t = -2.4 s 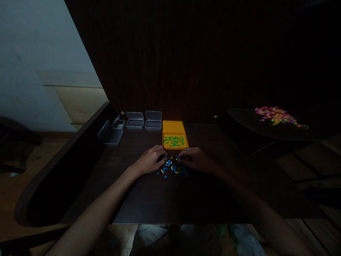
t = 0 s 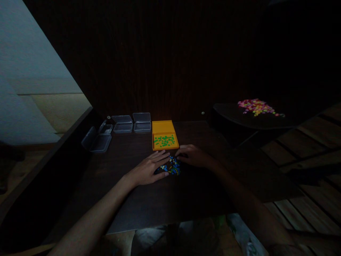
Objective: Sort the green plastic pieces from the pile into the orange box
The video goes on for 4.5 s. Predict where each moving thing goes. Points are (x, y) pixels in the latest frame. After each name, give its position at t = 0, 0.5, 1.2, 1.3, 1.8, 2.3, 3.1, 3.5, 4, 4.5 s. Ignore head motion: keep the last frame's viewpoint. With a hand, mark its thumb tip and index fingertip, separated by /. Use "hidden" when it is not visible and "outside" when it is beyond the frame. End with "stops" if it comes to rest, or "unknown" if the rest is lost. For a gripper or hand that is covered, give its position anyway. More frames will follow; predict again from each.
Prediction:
small green plastic piece: hidden hidden hidden hidden hidden hidden (178, 150) (177, 143) (170, 140) (169, 137)
left hand: (167, 175)/(173, 159) (169, 175)/(173, 155) (171, 179)/(176, 161) (171, 179)/(176, 162) (172, 179)/(177, 166) (172, 174)/(175, 169) (173, 173)/(176, 170) (173, 173)/(175, 171) (171, 170)/(173, 169) (161, 152)/(161, 153)
right hand: (178, 158)/(175, 158) (180, 158)/(177, 159) (179, 166)/(178, 164) (179, 166)/(178, 164) (180, 167)/(178, 166) (179, 164)/(179, 165) (179, 153)/(178, 153) (177, 144)/(176, 144) (171, 142)/(169, 141) (171, 139)/(169, 138)

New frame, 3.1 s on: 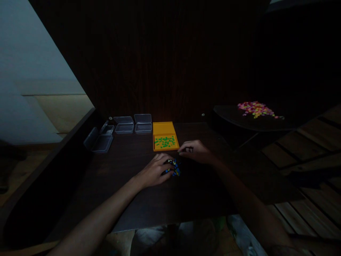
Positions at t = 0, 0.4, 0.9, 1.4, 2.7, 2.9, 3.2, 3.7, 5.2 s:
small green plastic piece: (178, 151) (177, 144) (170, 141) (170, 138) hidden hidden hidden hidden hidden
small green plastic piece: hidden hidden hidden (162, 151) (162, 142) (162, 143) (161, 143) (166, 141) hidden
left hand: (173, 173)/(176, 171) (173, 174)/(175, 172) (171, 171)/(173, 170) (161, 152)/(161, 154) (156, 152)/(158, 150) (154, 151)/(157, 150) (154, 151)/(157, 151) (157, 153)/(160, 152) (169, 176)/(171, 175)
right hand: (179, 154)/(178, 154) (178, 146)/(176, 145) (172, 143)/(169, 143) (172, 140)/(169, 139) (164, 143)/(162, 142) (162, 143)/(161, 142) (162, 144)/(161, 143) (169, 144)/(165, 142) (178, 169)/(176, 171)

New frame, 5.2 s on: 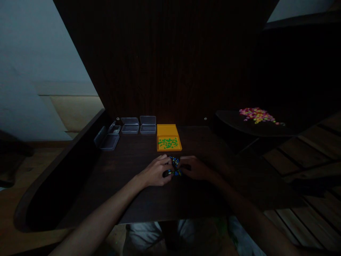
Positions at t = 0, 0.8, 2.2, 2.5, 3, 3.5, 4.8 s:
left hand: (172, 175)/(173, 174) (169, 174)/(171, 171) (167, 165)/(169, 167) (166, 164)/(168, 165) stops
right hand: (181, 170)/(178, 171) (179, 170)/(179, 171) (180, 146)/(180, 148) (182, 142)/(179, 144) (181, 146)/(182, 149) (177, 151)/(180, 152) (181, 145)/(179, 143)

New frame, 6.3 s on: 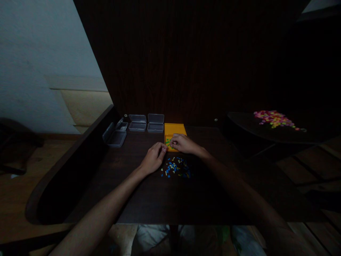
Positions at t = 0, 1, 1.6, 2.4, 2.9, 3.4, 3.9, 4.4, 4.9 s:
small green plastic piece: hidden hidden hidden (188, 148) (181, 144) (181, 143) hidden hidden hidden
left hand: (166, 148)/(167, 150) (181, 179)/(184, 176) (180, 177)/(181, 178) (180, 177)/(180, 177) (181, 177)/(181, 178) (181, 178)/(181, 177) (177, 179)/(178, 175) (176, 178)/(177, 177) (178, 177)/(179, 178)
right hand: (173, 145)/(171, 146) (198, 177)/(194, 175) (194, 177)/(190, 176) (188, 149)/(187, 150) (182, 146)/(180, 146) (183, 145)/(180, 144) (185, 168)/(184, 168) (182, 176)/(180, 176) (181, 175)/(180, 174)

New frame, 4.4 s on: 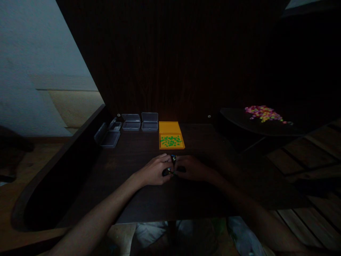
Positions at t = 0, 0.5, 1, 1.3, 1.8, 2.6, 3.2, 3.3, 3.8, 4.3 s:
small green plastic piece: hidden hidden (166, 156) (164, 145) (164, 143) hidden hidden hidden hidden hidden
left hand: (171, 175)/(172, 174) (173, 175)/(174, 176) (166, 155)/(166, 157) (163, 143)/(162, 145) (162, 145)/(163, 146) (158, 144)/(158, 146) (161, 154)/(160, 156) stops
right hand: (177, 173)/(175, 174) (176, 172)/(176, 171) (175, 171)/(176, 173) (176, 172)/(176, 174) (175, 172)/(174, 174) (178, 176)/(176, 175) (178, 176)/(177, 177) (178, 176)/(176, 178) (183, 143)/(181, 145) (184, 143)/(182, 145)

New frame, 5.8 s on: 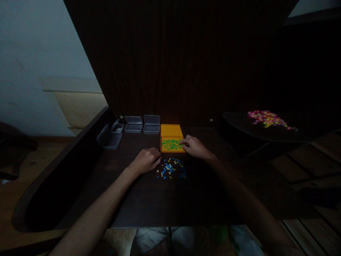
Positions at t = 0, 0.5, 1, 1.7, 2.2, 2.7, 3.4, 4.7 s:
left hand: (161, 158)/(158, 161) (161, 160)/(160, 161) (165, 163)/(168, 159) (165, 164)/(167, 160) (163, 161)/(162, 162) (164, 163)/(166, 160) (164, 164)/(165, 165) (165, 166)/(164, 165)
right hand: (184, 146)/(179, 145) (185, 157)/(180, 158) (182, 164)/(177, 162) (184, 162)/(178, 158) (183, 163)/(179, 164) (180, 164)/(174, 159) (182, 168)/(178, 158) (186, 170)/(187, 171)

